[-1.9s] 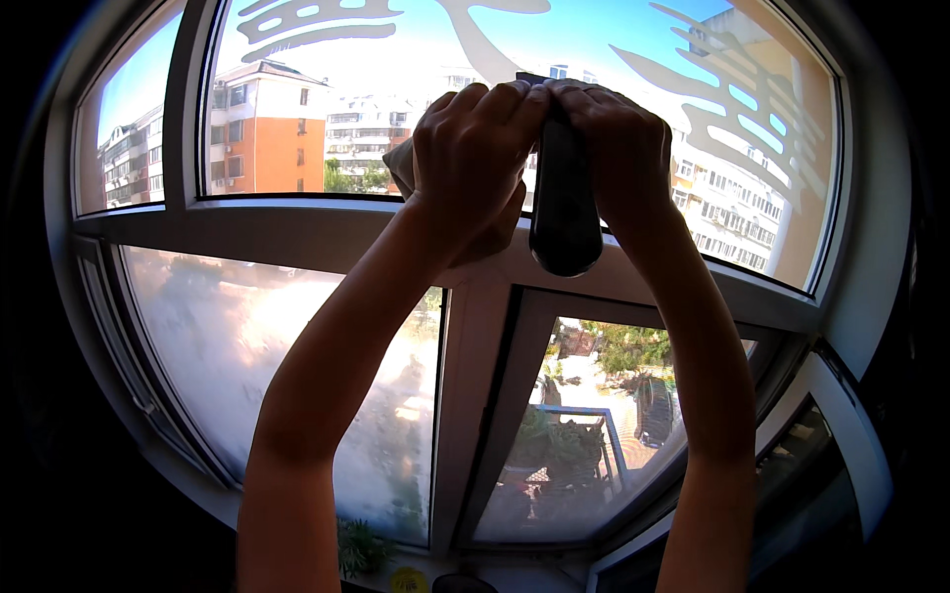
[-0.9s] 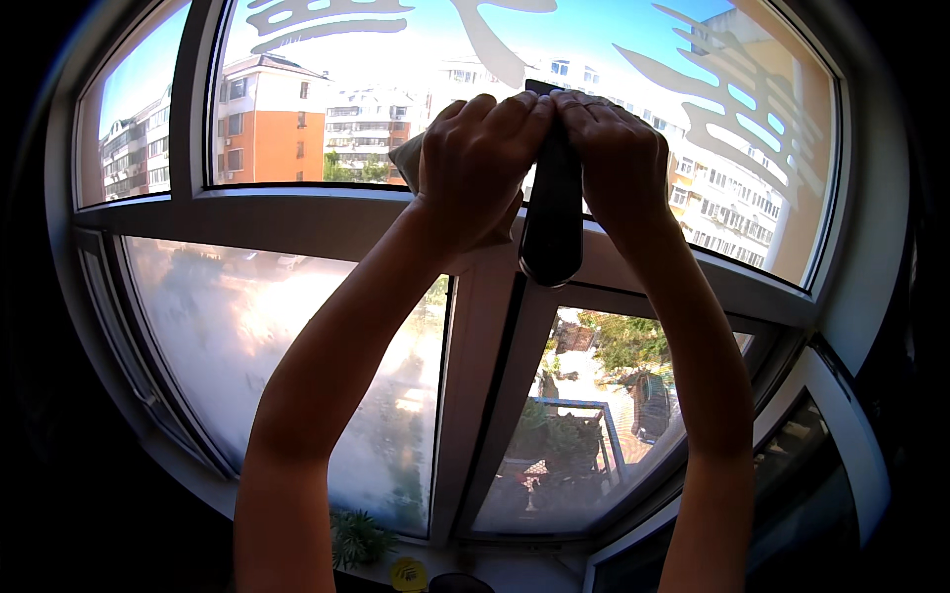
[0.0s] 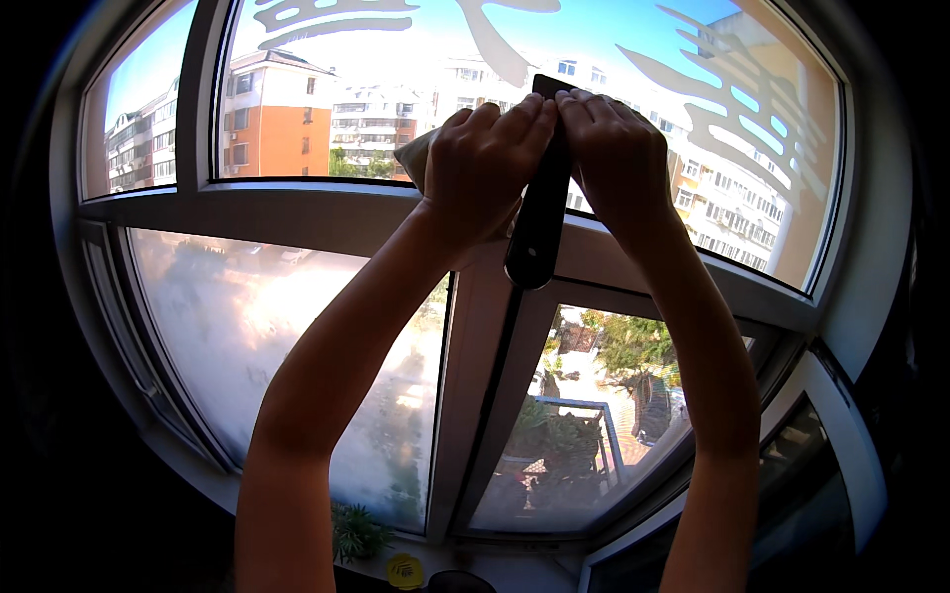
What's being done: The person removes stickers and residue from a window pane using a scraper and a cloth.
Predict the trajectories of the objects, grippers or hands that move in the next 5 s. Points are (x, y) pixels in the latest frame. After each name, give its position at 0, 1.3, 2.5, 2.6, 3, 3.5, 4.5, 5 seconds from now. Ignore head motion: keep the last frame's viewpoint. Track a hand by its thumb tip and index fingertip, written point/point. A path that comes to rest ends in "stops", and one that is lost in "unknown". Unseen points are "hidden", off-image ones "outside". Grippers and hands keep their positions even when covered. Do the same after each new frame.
black-handled scraper: (546, 181) (653, 50) (659, 54) (679, 63) (654, 41) (651, 42) (656, 53) (652, 39)
beige cleaning cloth: (457, 181) (429, 233) stops
left hand: (533, 137)/(549, 105) (433, 206)/(406, 194) (425, 205)/(403, 203) (427, 204)/(405, 203) (429, 205)/(400, 203) (428, 204)/(401, 202) (428, 203)/(402, 200) (418, 200)/(401, 198)
right hand: (571, 118)/(574, 109) (563, 37)/(564, 82) (569, 36)/(572, 82) (582, 36)/(583, 80) (559, 36)/(566, 72) stops

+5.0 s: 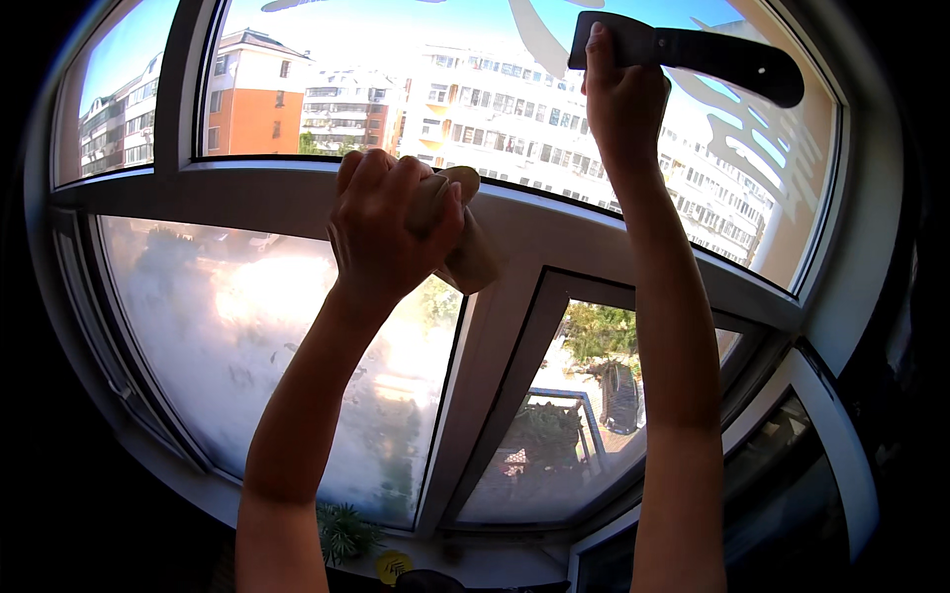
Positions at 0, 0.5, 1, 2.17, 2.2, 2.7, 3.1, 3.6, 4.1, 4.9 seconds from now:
black-handled scraper: (686, 49) (629, 189) (642, 159) (622, 197) (623, 199) (611, 177) (592, 185) (576, 210) (582, 183) (571, 177)
right hand: (597, 32)/(597, 65) (616, 121)/(587, 90) (595, 108)/(579, 76) (584, 124)/(571, 93) (585, 124)/(572, 93) (577, 121)/(567, 88) (582, 124)/(561, 90) (569, 132)/(552, 96) (572, 134)/(558, 97) (566, 126)/(550, 90)

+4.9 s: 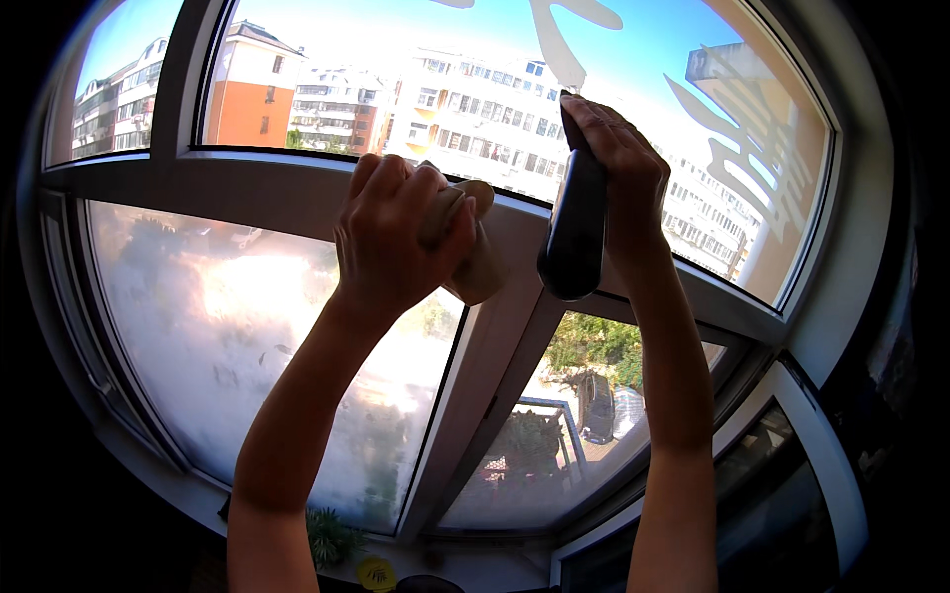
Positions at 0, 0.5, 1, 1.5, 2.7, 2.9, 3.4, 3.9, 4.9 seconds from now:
black-handled scraper: (580, 193) (583, 185) (579, 189) (715, 249) (720, 254) (728, 260) (727, 258) (641, 232) (651, 225)
beige cleaning cloth: (457, 231) (458, 232) (455, 229) (515, 189) (593, 75) (663, 131) (367, 34) (311, 20) (504, 138)
left hand: (459, 205)/(438, 195) (455, 203)/(439, 198) (457, 205)/(437, 200) (540, 195)/(521, 124) (620, 84)/(622, 37) (684, 158)/(695, 123) (375, 24)/(375, 7) outside (524, 122)/(533, 68)
right hand: (579, 142)/(569, 106) (575, 130)/(568, 93) (573, 130)/(570, 93) (669, 182)/(671, 164) (674, 190)/(681, 172) (690, 196)/(695, 184) (683, 196)/(685, 183) (571, 155)/(572, 131) (582, 155)/(590, 133)

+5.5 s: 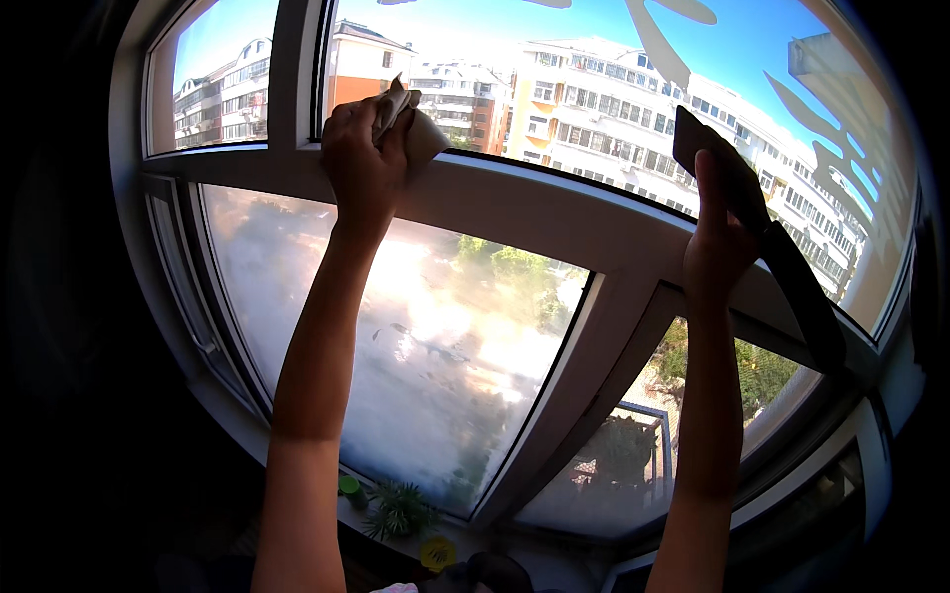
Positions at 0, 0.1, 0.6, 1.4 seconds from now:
black-handled scraper: (770, 237) (771, 244) (834, 281) (759, 309)
beige cleaning cloth: (402, 126) (471, 137) (670, 184) (425, 165)
left hand: (407, 113)/(389, 104) (471, 128)/(455, 114) (724, 199)/(727, 194) (466, 152)/(476, 130)
right hand: (696, 161)/(704, 141) (699, 165)/(709, 144) (781, 199)/(801, 179) (697, 228)/(700, 204)

